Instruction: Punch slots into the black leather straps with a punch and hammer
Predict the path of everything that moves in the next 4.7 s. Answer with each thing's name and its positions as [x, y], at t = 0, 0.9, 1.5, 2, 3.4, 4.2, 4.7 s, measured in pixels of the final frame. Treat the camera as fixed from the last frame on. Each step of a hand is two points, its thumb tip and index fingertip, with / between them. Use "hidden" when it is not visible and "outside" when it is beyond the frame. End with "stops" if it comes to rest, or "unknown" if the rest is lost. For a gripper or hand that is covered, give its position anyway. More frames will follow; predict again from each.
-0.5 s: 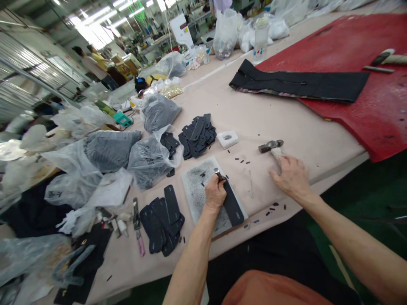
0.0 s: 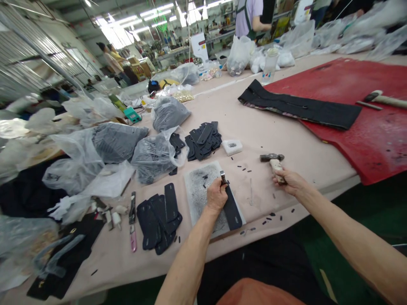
ball-peen hammer with white wrapped handle: [275, 166] [260, 129] [243, 175] [259, 172] [261, 177] stops
steel slot punch: [223, 179] [224, 178] [223, 181] [221, 178] [210, 186] [212, 192] [211, 194]
black leather strap: [231, 209] [231, 209] [231, 209] [231, 209] [228, 199] [218, 183] [218, 183]
left hand: [224, 185]/[225, 185] [223, 185]/[225, 186] [223, 185]/[225, 185] [222, 185]/[225, 185] [218, 191]/[220, 189] [220, 196]/[223, 192] [220, 196]/[222, 193]
right hand: [275, 172]/[275, 168] [254, 170]/[248, 152] [254, 185]/[246, 170] [259, 183]/[259, 179] [234, 218]/[233, 199] [225, 204]/[225, 187] [225, 204]/[225, 187]

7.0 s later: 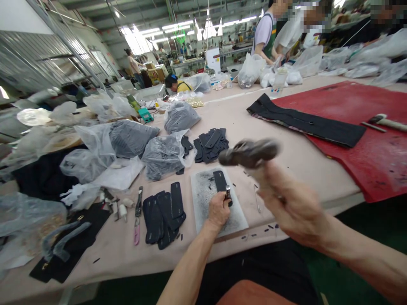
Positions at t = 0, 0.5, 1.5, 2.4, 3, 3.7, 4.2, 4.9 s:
ball-peen hammer with white wrapped handle: [262, 169] [246, 193] [276, 188] stops
steel slot punch: [228, 194] [229, 197] [217, 198] [212, 200] [211, 206] [211, 206] [208, 201] [203, 206]
black leather strap: [222, 186] [222, 186] [222, 186] [236, 196] [243, 214] [235, 207] [230, 198] [217, 140]
left hand: [226, 201]/[229, 202] [226, 201]/[229, 202] [228, 202]/[231, 200] [222, 200]/[222, 202] [221, 208]/[221, 208] [224, 209]/[223, 207] [220, 202]/[220, 201] [210, 207]/[214, 206]
right hand: [262, 196]/[247, 171] [265, 198]/[248, 182] [240, 201]/[237, 197] [241, 212]/[239, 205] [233, 199]/[235, 201] [231, 191]/[223, 179] [235, 197]/[233, 198] [215, 136]/[216, 135]

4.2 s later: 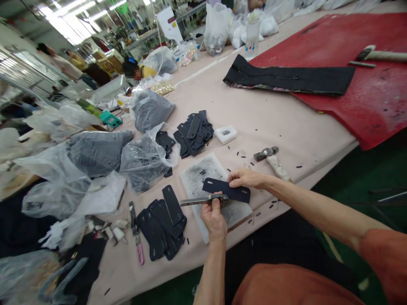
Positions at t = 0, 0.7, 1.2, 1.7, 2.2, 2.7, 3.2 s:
steel slot punch: [203, 200] [200, 206] [201, 208] [203, 217] [204, 221] [201, 218] [201, 217]
black leather strap: [226, 190] [189, 128] hidden hidden hidden hidden hidden
black leather strap: [172, 204] [172, 204] [172, 204] [171, 207] [171, 205] [218, 188] [231, 190]
left hand: [217, 198]/[217, 195] [207, 205]/[212, 202] [208, 210]/[211, 205] [209, 216]/[214, 211] [212, 223]/[215, 217] [208, 218]/[213, 213] [212, 216]/[215, 211]
right hand: [231, 187]/[229, 188] [192, 123]/[192, 121] [177, 182]/[177, 179] [170, 211]/[168, 195] [172, 202]/[172, 201] [215, 183]/[216, 183] [230, 185]/[230, 186]

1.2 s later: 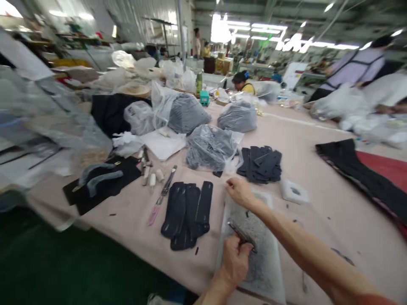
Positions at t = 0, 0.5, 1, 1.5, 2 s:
steel slot punch: [242, 235] [234, 244] [237, 251] [238, 244] [238, 244]
black leather strap: [205, 202] [204, 200] [209, 199] [267, 234] [276, 250]
left hand: [250, 245]/[254, 244] [244, 252]/[249, 251] [247, 263]/[251, 260] [250, 256]/[249, 252] [252, 256]/[251, 252]
right hand: [229, 188]/[228, 185] [204, 203]/[209, 189] [213, 199]/[214, 198] [271, 228]/[272, 230] [283, 246]/[281, 246]

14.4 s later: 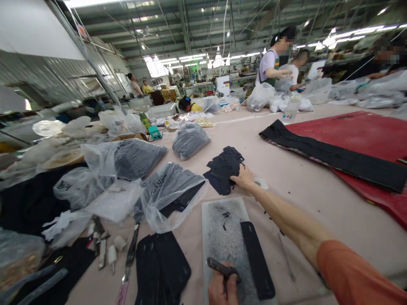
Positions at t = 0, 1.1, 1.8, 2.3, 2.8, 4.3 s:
ball-peen hammer with white wrapped handle: hidden [315, 242] [315, 242] [315, 242] [315, 242] [314, 227]
steel slot punch: hidden [230, 235] [239, 228] [240, 228] [243, 231] [254, 225]
black leather strap: [257, 259] [256, 265] [259, 270] [261, 273] stops
right hand: [233, 177]/[240, 165] [259, 257]/[257, 235] [260, 258]/[258, 240] [261, 259]/[259, 242] [261, 258]/[260, 241] [317, 238]/[312, 220]

